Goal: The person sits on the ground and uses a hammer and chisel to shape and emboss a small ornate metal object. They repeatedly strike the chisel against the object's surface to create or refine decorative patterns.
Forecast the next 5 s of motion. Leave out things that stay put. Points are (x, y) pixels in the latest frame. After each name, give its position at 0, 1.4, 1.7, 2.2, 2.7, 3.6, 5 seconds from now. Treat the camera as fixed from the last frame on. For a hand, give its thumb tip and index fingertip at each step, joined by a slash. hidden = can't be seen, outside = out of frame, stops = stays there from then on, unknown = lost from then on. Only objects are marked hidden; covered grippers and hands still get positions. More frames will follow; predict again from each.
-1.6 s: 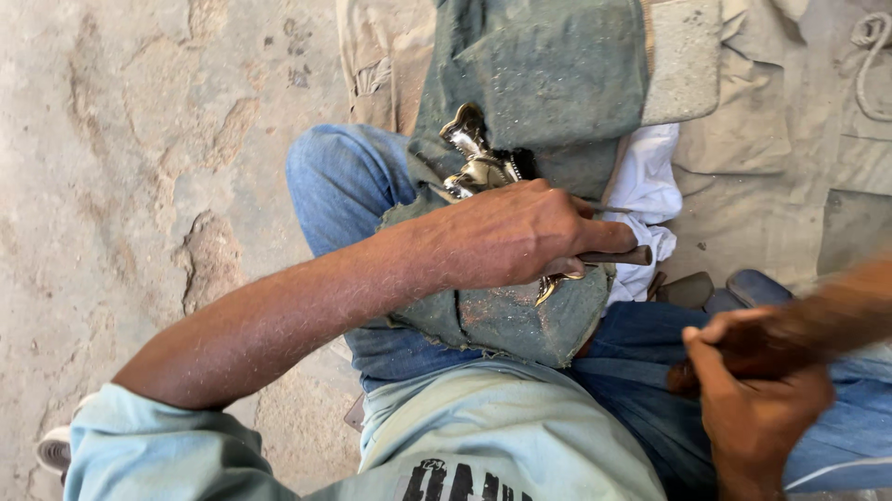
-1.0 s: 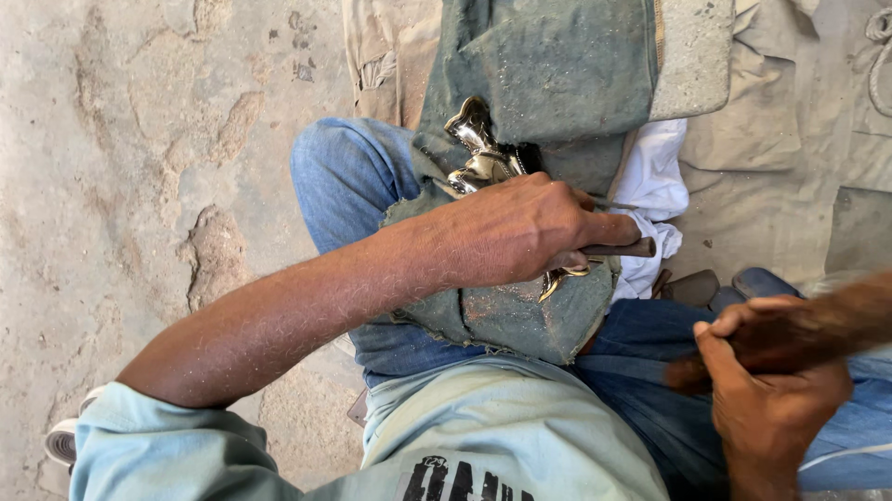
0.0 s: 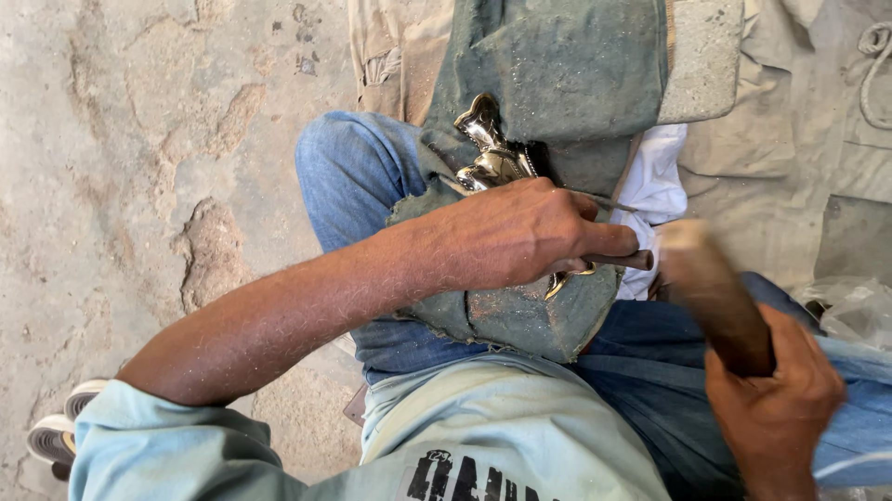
wooden mallet stick: (722, 306) (741, 317) (843, 339) (721, 318) (826, 341) (713, 320) (686, 255)
small steel chisel: (613, 257) (609, 262) (605, 265) (599, 262) (587, 262) (590, 262) (466, 118)
ornate shiny brass figurine: (513, 177) (513, 177) (513, 177) (513, 177) (513, 177) (513, 177) (525, 201)
left hand: (589, 251)/(638, 234) (590, 277)/(642, 245) (577, 285)/(640, 249) (574, 284)/(630, 254) (561, 281)/(617, 251) (562, 279)/(617, 250) (476, 164)/(475, 128)
right hand: (711, 340)/(739, 314) (724, 344)/(747, 327) (727, 345)/(755, 337) (721, 341)/(757, 329) (722, 341)/(759, 324) (712, 341)/(752, 330) (591, 305)/(623, 273)

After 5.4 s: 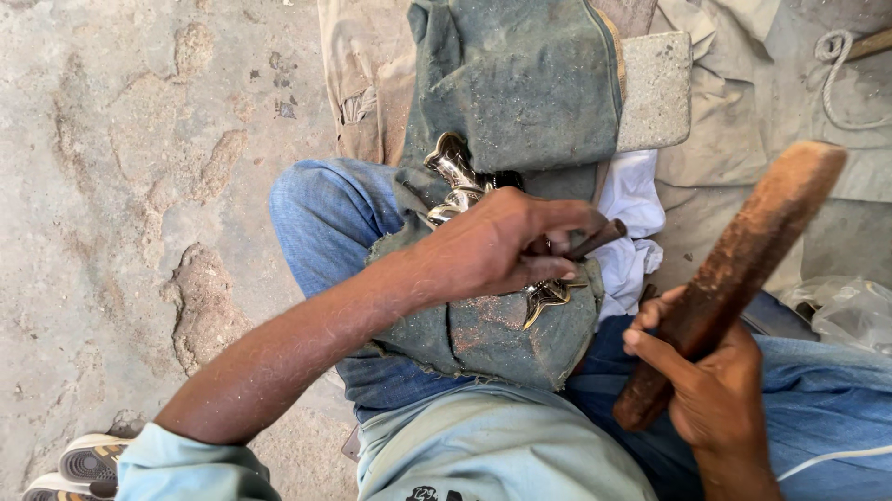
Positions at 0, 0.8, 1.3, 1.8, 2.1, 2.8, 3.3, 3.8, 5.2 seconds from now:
wooden mallet stick: (728, 281) (675, 327) (691, 335) (693, 338) (696, 343) (714, 322) (714, 316) (767, 308) (746, 290)
small steel chisel: (592, 242) (595, 283) (586, 273) (585, 268) (578, 261) (581, 263) (575, 259) (577, 256) (569, 245)
left hand: (572, 275)/(600, 222) (570, 311)/(627, 269) (565, 306)/(621, 260) (559, 297)/(614, 244) (557, 296)/(608, 242) (552, 296)/(604, 244) (551, 295)/(600, 239) (551, 293)/(598, 236) (546, 282)/(585, 215)
right hand: (633, 340)/(663, 304) (637, 383)/(665, 365) (628, 386)/(653, 365) (640, 392)/(664, 367) (638, 394)/(659, 367) (658, 385)/(682, 360) (670, 388)/(692, 354) (689, 386)/(710, 354) (733, 367)/(753, 339)

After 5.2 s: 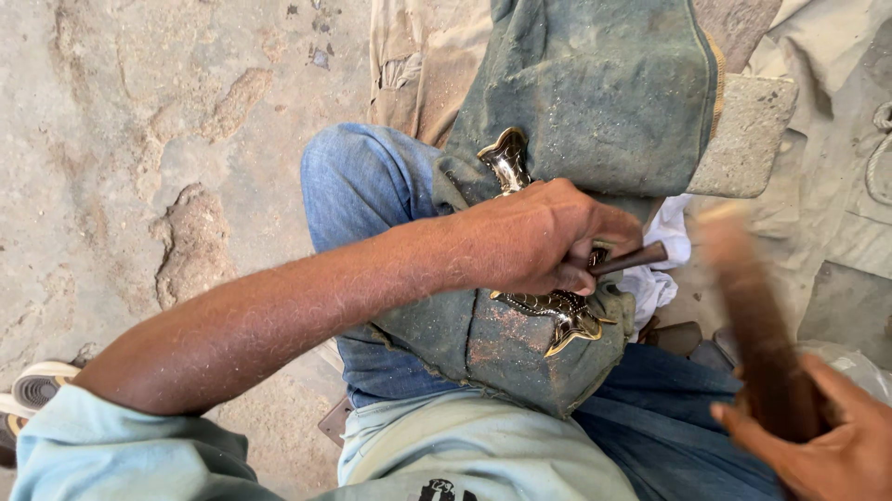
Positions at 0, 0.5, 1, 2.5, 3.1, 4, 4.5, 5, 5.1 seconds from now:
wooden mallet stick: (760, 334) (775, 318) (859, 330) (763, 310) (816, 272) (810, 271) (836, 276) outside (738, 288)
small steel chisel: (624, 260) (622, 258) (620, 250) (603, 243) (594, 241) (583, 246) (580, 243) (577, 238) (568, 239)
left hand: (590, 294)/(650, 232) (590, 290)/(646, 225) (585, 288)/(638, 222) (575, 281)/(609, 228) (573, 279)/(603, 222) (566, 282)/(590, 239) (564, 279)/(604, 229) (559, 275)/(606, 215) (554, 272)/(596, 212)
right hand: (731, 405)/(755, 382) (756, 402)/(786, 380) (751, 402)/(775, 382) (772, 387)/(804, 378) (779, 385)/(815, 356) (790, 386)/(817, 356) (803, 370)/(841, 333) (795, 366)/(826, 354) (769, 392)/(801, 352)

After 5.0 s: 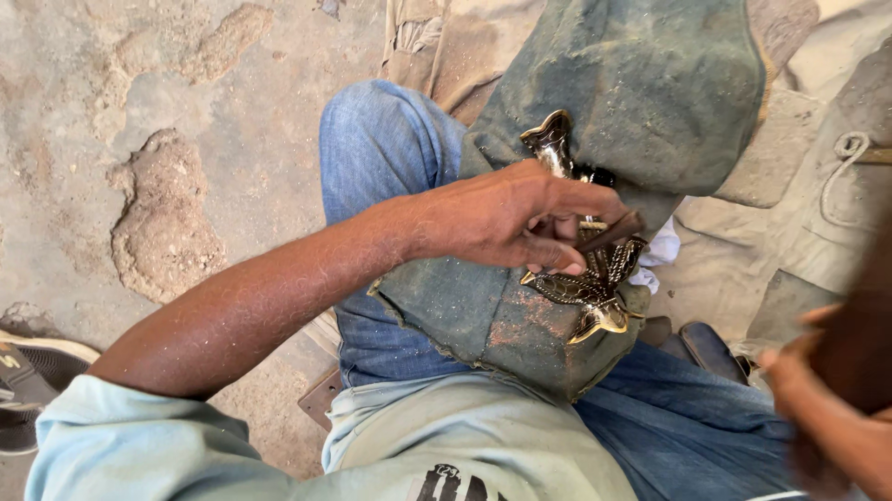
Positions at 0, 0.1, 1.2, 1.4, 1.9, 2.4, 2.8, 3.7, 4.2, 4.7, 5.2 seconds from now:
wooden mallet stick: (857, 348) (717, 296) (561, 264) (536, 341) (485, 380) (709, 321) (698, 352) (688, 460) (649, 417) (714, 490) (652, 407)
small steel chisel: (606, 237) (600, 237) (470, 98) (522, 88) (745, 198) (630, 277) (649, 347) (638, 384) (628, 377) (628, 367) (623, 360)
ornate shiny brass figurine: (581, 230) (581, 230) (548, 215) (562, 226) (604, 248) (585, 220) stops
left hand: (584, 272)/(637, 218) (582, 269)/(632, 213) (503, 120)/(502, 99) (533, 120)/(532, 99) (714, 184)/(755, 175) (631, 311)/(651, 287) (630, 353)/(676, 341) (607, 361)/(660, 379) (611, 356)/(654, 368) (603, 353)/(649, 358) (597, 350)/(651, 349)
right hand: (759, 369)/(787, 360) (735, 392)/(766, 357) (593, 316)/(630, 290) (585, 342)/(618, 318) (534, 372)/(548, 340) (631, 361)/(667, 330) (619, 392)/(660, 365) (608, 427)/(642, 438) (617, 429)/(646, 439) (620, 428)/(650, 447) (619, 429)/(649, 446)

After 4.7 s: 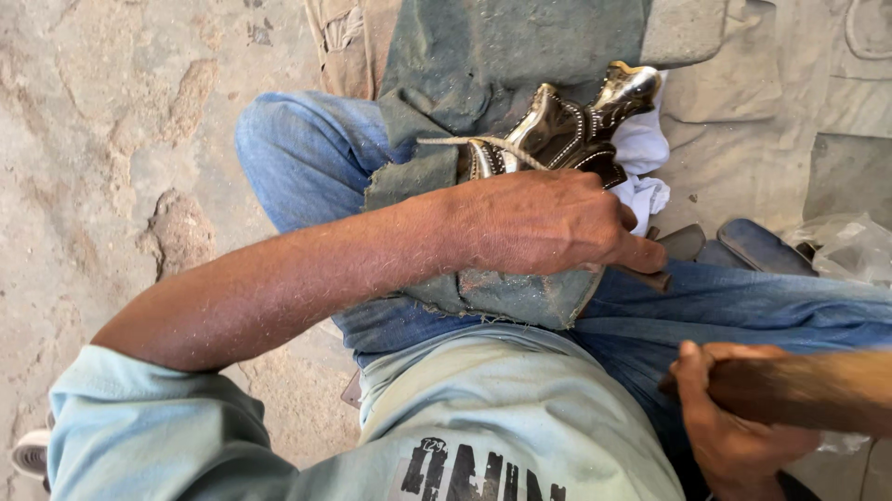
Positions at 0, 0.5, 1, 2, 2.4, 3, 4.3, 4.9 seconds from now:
wooden mallet stick: (801, 390) (700, 317) (715, 317) (695, 321) (691, 322) (705, 322) (784, 344) (767, 330)
small steel chisel: (641, 274) (632, 267) (624, 265) (596, 263) (592, 265) (593, 263) (563, 235) (585, 262)
left hand: (610, 268)/(662, 258) (602, 265)/(659, 248) (592, 274)/(646, 256) (572, 274)/(620, 252) (568, 278)/(617, 256) (558, 273)/(606, 254) (546, 262)/(596, 216) (556, 263)/(609, 254)
right hand: (676, 350)/(715, 361) (670, 349)/(707, 359) (670, 353)/(709, 351) (672, 349)/(707, 356) (668, 357)/(710, 366) (664, 353)/(708, 359) (665, 368)/(723, 328) (650, 340)/(704, 335)

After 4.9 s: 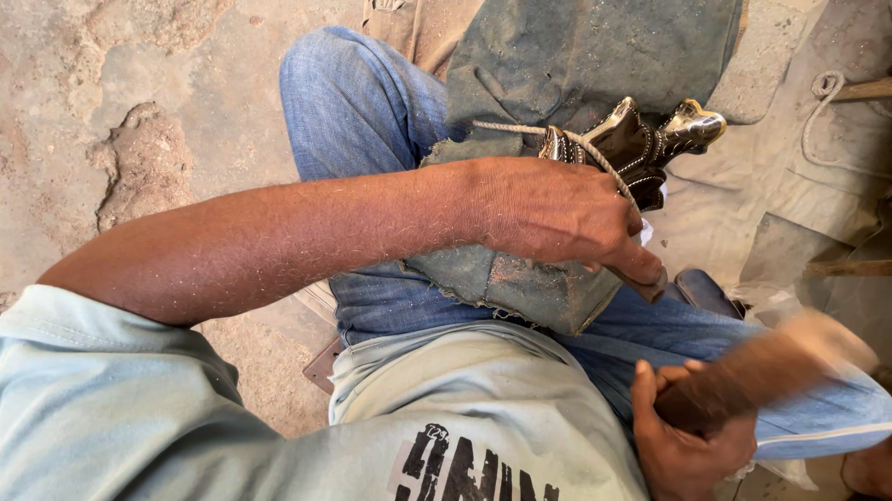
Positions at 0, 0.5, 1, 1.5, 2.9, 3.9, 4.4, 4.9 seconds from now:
wooden mallet stick: (753, 376) (776, 434) (772, 432) (776, 428) (729, 355) (812, 397) (760, 285) (736, 246)
small steel chisel: (634, 283) (638, 281) (633, 279) (630, 275) (643, 276) (636, 240) (629, 115) (580, 101)
left hand: (604, 277)/(659, 280) (603, 275)/(666, 287) (598, 270)/(653, 279) (587, 274)/(650, 272) (597, 273)/(664, 264) (596, 256)/(644, 230) (635, 147)/(656, 114) (568, 127)/(607, 94)
right hand: (641, 365)/(695, 370) (648, 355)/(694, 365) (655, 352)/(677, 369) (653, 343)/(692, 350) (651, 364)/(699, 362) (656, 382)/(714, 373) (658, 339)/(690, 313) (660, 287)/(688, 225)

